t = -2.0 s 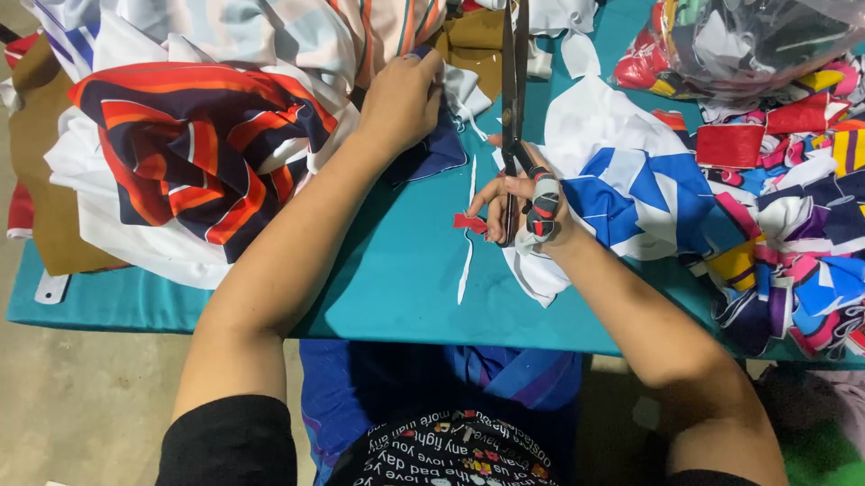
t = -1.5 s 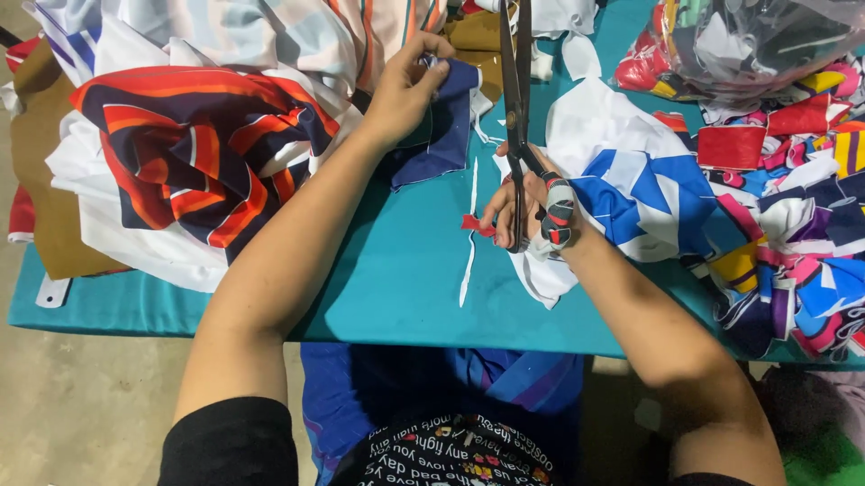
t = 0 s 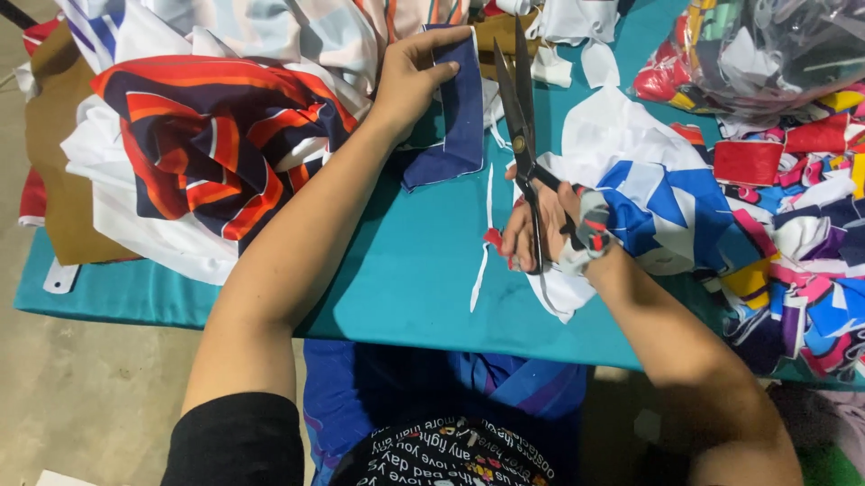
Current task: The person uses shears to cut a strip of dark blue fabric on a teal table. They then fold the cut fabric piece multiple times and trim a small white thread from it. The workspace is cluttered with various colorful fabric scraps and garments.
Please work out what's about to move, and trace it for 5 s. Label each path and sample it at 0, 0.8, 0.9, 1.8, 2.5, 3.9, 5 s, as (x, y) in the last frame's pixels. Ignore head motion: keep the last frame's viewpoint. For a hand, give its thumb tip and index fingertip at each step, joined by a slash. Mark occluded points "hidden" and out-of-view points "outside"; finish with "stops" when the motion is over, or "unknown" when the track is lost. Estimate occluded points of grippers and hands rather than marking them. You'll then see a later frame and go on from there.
large shears with cloth-wrapped handle: (523, 151) (518, 163) (517, 165) (509, 163) stops
left hand: (457, 63)/(470, 30) (448, 44)/(446, 10) (450, 49)/(450, 12) (491, 97)/(490, 15) (488, 100)/(489, 14) (481, 87)/(481, 16) (489, 100)/(487, 11)
right hand: (565, 186)/(509, 182) (578, 205)/(514, 199) (574, 208)/(512, 200) (512, 225)/(492, 199) (507, 223)/(490, 195) (507, 230)/(490, 205) (493, 223)/(488, 199)

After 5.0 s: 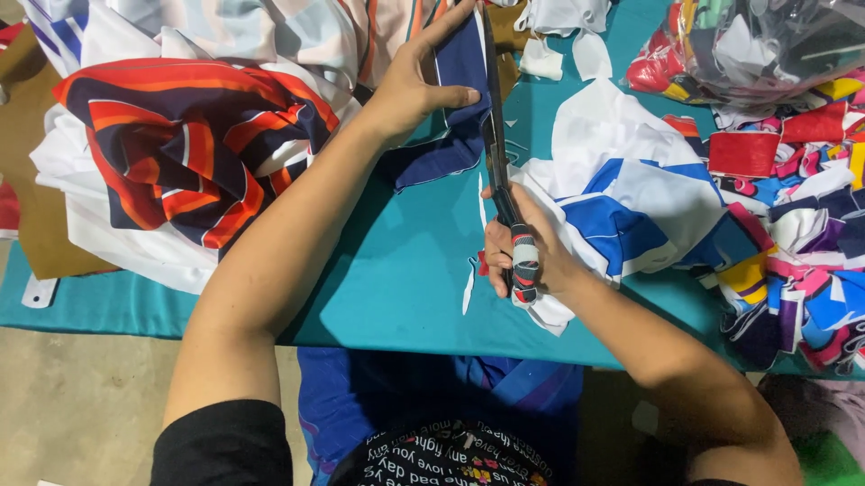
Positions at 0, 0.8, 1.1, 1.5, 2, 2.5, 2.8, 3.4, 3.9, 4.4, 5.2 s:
left hand: (479, 97)/(475, 5) (480, 101)/(474, 4) (481, 101)/(474, 4) (479, 104)/(478, 2) (470, 61)/(467, 5) (473, 80)/(465, 3) (484, 93)/outside (488, 101)/outside (464, 61)/(462, 2) (475, 73)/outside (443, 33)/outside
right hand: (487, 225)/(481, 200) (488, 224)/(481, 201) (483, 225)/(482, 199) (479, 226)/(481, 200) (475, 228)/(477, 197) (479, 228)/(475, 200) (480, 224)/(480, 200) (474, 226)/(482, 200) (481, 231)/(473, 187) (473, 243)/(476, 196) (486, 213)/(476, 181)

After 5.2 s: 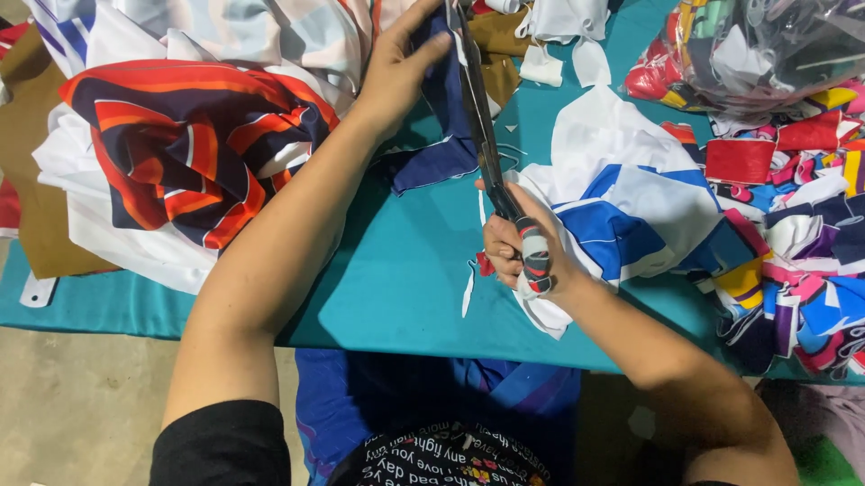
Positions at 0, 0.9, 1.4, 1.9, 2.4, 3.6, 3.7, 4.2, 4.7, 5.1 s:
dark blue fabric strip: (453, 108) (444, 102) (461, 114) (467, 119) (467, 121) (460, 111) stops
left hand: (445, 39)/outside (452, 68)/outside (478, 97)/(466, 1) (486, 103)/(467, 4) (488, 106)/(469, 3) (465, 85)/(462, 4) (465, 85)/(461, 5) (467, 94)/(464, 3) stops

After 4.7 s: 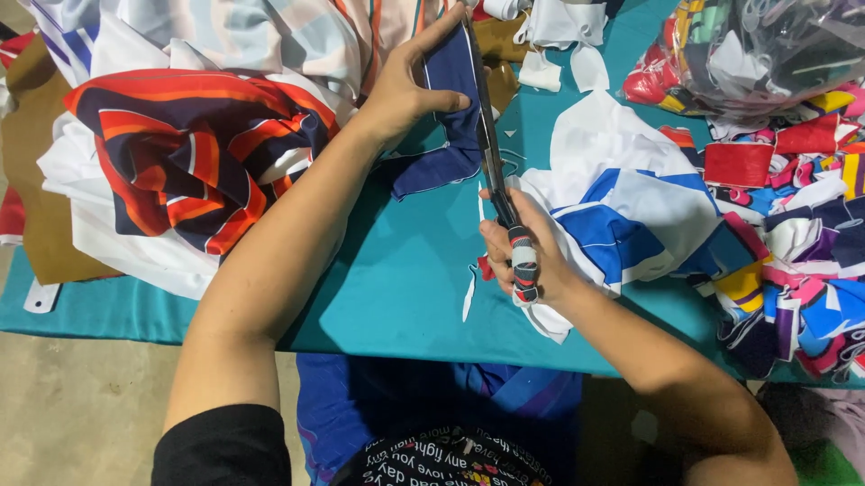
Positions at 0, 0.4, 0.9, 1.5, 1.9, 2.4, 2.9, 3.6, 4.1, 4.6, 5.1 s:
large shears with cloth-wrapped handle: (492, 165) (492, 164) (491, 163) (493, 163) (494, 163) (496, 164) (497, 165) (500, 158) (543, 136) (526, 164) (522, 157)
dark blue fabric strip: (459, 120) (459, 119) (458, 118) (457, 116) (462, 120) (463, 127) (466, 131) (459, 128) (461, 157) (457, 171) (468, 143)
left hand: (467, 102)/(465, 11) (468, 100)/(463, 9) (465, 73)/(462, 10) (474, 83)/outside (484, 101)/outside (490, 106)/(464, 6) (491, 111)/(469, 10) (479, 77)/(463, 10) (473, 117)/(482, 117) (487, 141)/(502, 142) (475, 189)/(508, 186)
right hand: (483, 225)/(480, 198) (482, 226)/(478, 199) (480, 227)/(477, 199) (483, 227)/(479, 199) (485, 223)/(481, 199) (481, 225)/(482, 199) (480, 222)/(483, 197) (482, 217)/(484, 188) (532, 207)/(559, 132) (532, 230)/(532, 197) (576, 215)/(595, 180)

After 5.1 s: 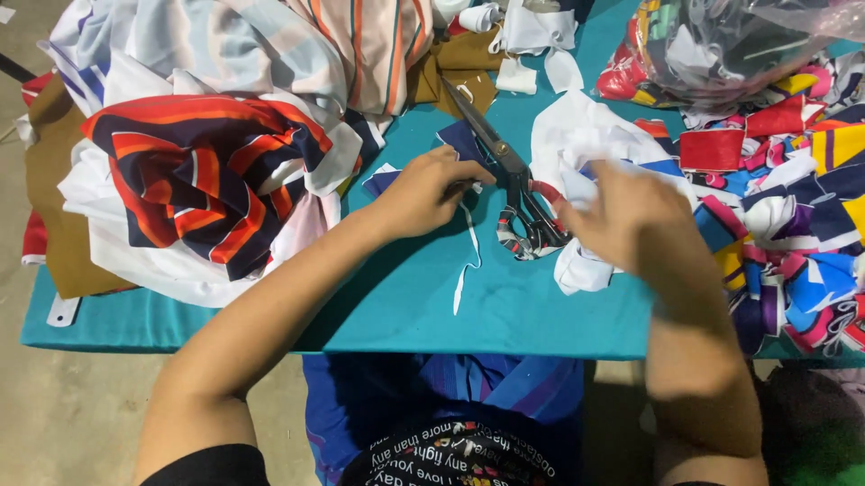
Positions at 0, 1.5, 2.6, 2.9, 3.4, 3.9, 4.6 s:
dark blue fabric strip: (453, 146) (449, 159) (501, 156) (467, 168) (462, 179) (453, 182) (444, 184)
left hand: (462, 189)/(493, 183) (430, 136)/(416, 83) (489, 222)/(458, 236) (448, 150)/(438, 161) (439, 136)/(411, 112) (448, 154)/(434, 128) (428, 141)/(434, 156)
right hand: (556, 205)/(575, 172) (480, 192)/(460, 188) (508, 130)/(500, 85) (460, 177)/(443, 123) (464, 170)/(448, 143) (456, 183)/(445, 145) (440, 185)/(439, 177)

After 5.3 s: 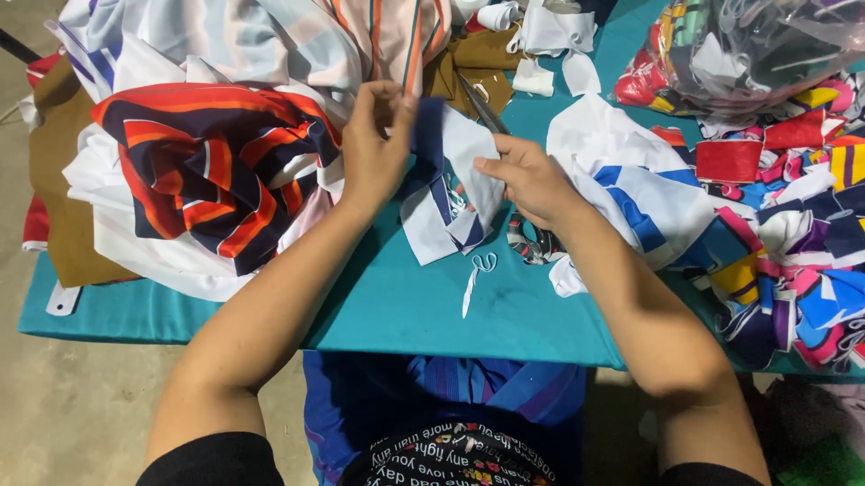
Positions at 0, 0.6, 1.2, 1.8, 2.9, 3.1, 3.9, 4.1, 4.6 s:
dark blue fabric strip: (459, 151) (541, 111) (486, 131) (490, 110) (467, 155) (469, 154) (451, 159) (468, 173) (473, 164)
left hand: (409, 98)/(402, 97) (485, 208)/(460, 193) (441, 141)/(426, 139) (450, 134)/(438, 107) (460, 166)/(461, 96) (454, 161)/(459, 100) (381, 106)/(375, 140) (440, 125)/(441, 118) (443, 122)/(432, 144)
right hand: (474, 163)/(459, 150) (536, 112)/(587, 80) (502, 131)/(499, 103) (551, 102)/(539, 91) (461, 189)/(473, 166) (477, 165)/(473, 158) (509, 190)/(484, 185) (508, 188)/(499, 197) (496, 199)/(483, 209)

